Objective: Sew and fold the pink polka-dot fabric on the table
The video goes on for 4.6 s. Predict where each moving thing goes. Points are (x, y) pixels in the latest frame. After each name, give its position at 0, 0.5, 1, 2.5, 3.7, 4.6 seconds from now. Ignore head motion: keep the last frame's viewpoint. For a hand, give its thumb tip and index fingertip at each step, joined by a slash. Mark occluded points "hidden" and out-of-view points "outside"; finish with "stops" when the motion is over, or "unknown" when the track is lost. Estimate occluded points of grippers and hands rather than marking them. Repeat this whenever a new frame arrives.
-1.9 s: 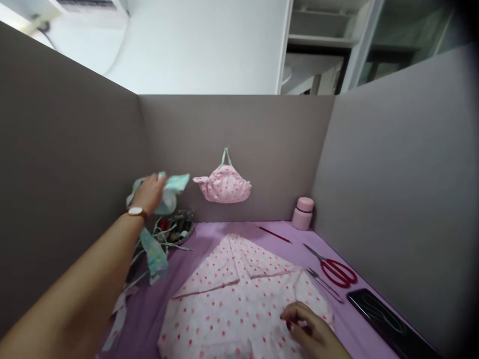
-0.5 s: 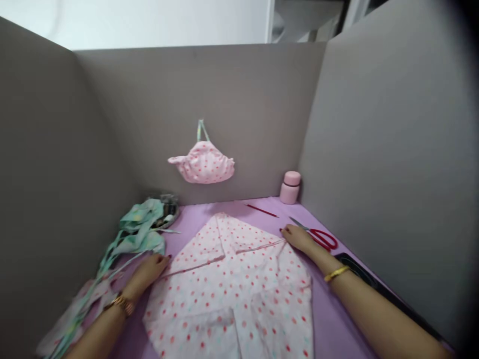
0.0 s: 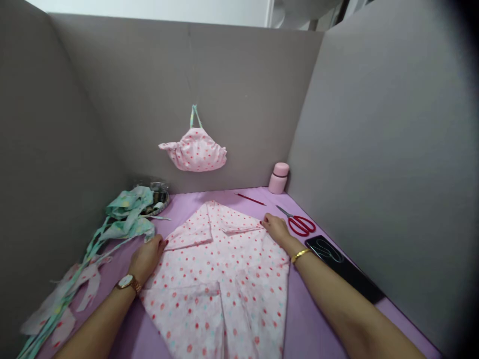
left hand: (166, 241)/(164, 245) (209, 294)/(203, 296) (213, 295)/(216, 275) (241, 295)/(245, 281) (244, 280)/(249, 287) (243, 280)/(248, 289)
right hand: (261, 221)/(264, 221) outside outside (271, 296)/(262, 272) (253, 283)/(252, 288) (254, 284)/(251, 290)

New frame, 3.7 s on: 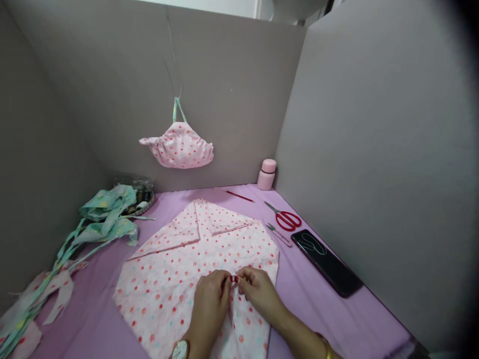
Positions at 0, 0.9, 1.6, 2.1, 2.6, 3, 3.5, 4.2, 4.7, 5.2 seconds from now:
left hand: (228, 277)/(234, 284) (227, 277)/(233, 285) (227, 276)/(231, 283) (222, 270)/(224, 277) (226, 274)/(228, 279) (226, 277)/(229, 268) (228, 273)/(232, 284) (228, 277)/(234, 280) (219, 267)/(225, 272) (236, 299)/(236, 273)
right hand: (238, 279)/(237, 285) (239, 280)/(236, 287) (241, 280)/(228, 282) (241, 278)/(232, 283) (241, 277)/(231, 282) (240, 279)/(232, 284) (239, 280)/(236, 289) (239, 279)/(236, 286) (240, 281)/(231, 284) (245, 271)/(235, 261)

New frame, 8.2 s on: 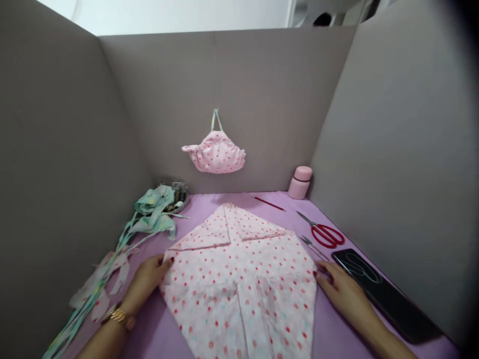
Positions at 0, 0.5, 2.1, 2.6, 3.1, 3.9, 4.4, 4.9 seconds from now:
pink polka-dot fabric: (237, 271) (230, 268) (227, 264) (225, 267) (227, 267) (225, 268) (236, 262) (236, 262)
right hand: (316, 271)/(313, 262) (239, 289)/(233, 286) (303, 272)/(305, 271) (306, 270)/(315, 277) (303, 264)/(311, 273) (299, 317)/(298, 275) outside/(245, 305) (215, 305)/(209, 273)

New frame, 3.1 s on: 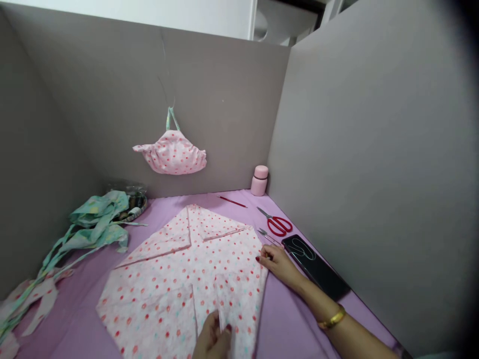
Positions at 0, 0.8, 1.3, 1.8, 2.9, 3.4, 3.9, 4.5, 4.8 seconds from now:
pink polka-dot fabric: (192, 272) (190, 273) (202, 264) stops
right hand: (257, 256)/(264, 262) (251, 306)/(253, 267) outside/(193, 307) (167, 315)/(161, 282) (178, 213)/(187, 202) (194, 214)/(203, 201) (215, 233)/(223, 216) (210, 332)/(213, 285) (194, 325)/(195, 287)

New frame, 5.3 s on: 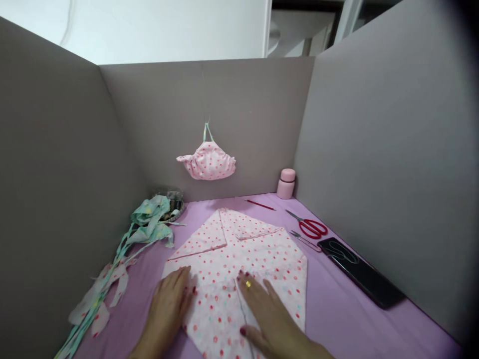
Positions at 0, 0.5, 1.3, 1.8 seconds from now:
pink polka-dot fabric: (234, 269) (234, 269) (243, 257) (236, 256)
left hand: (195, 290)/(195, 273) (227, 263)/(228, 246) (238, 239)/(246, 234) (245, 230)/(246, 236)
right hand: (244, 330)/(241, 282) (256, 264)/(251, 241) (267, 240)/(267, 233) (261, 231)/(261, 220)

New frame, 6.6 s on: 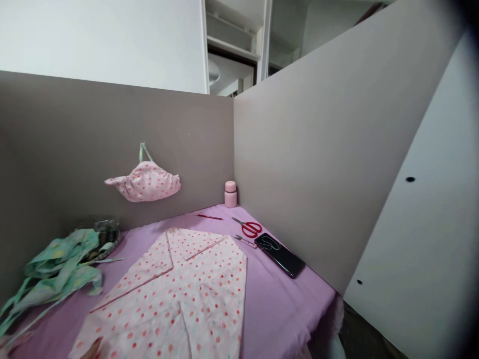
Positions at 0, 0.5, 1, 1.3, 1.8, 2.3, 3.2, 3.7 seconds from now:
pink polka-dot fabric: (178, 291) (178, 293) (176, 290) (183, 283) stops

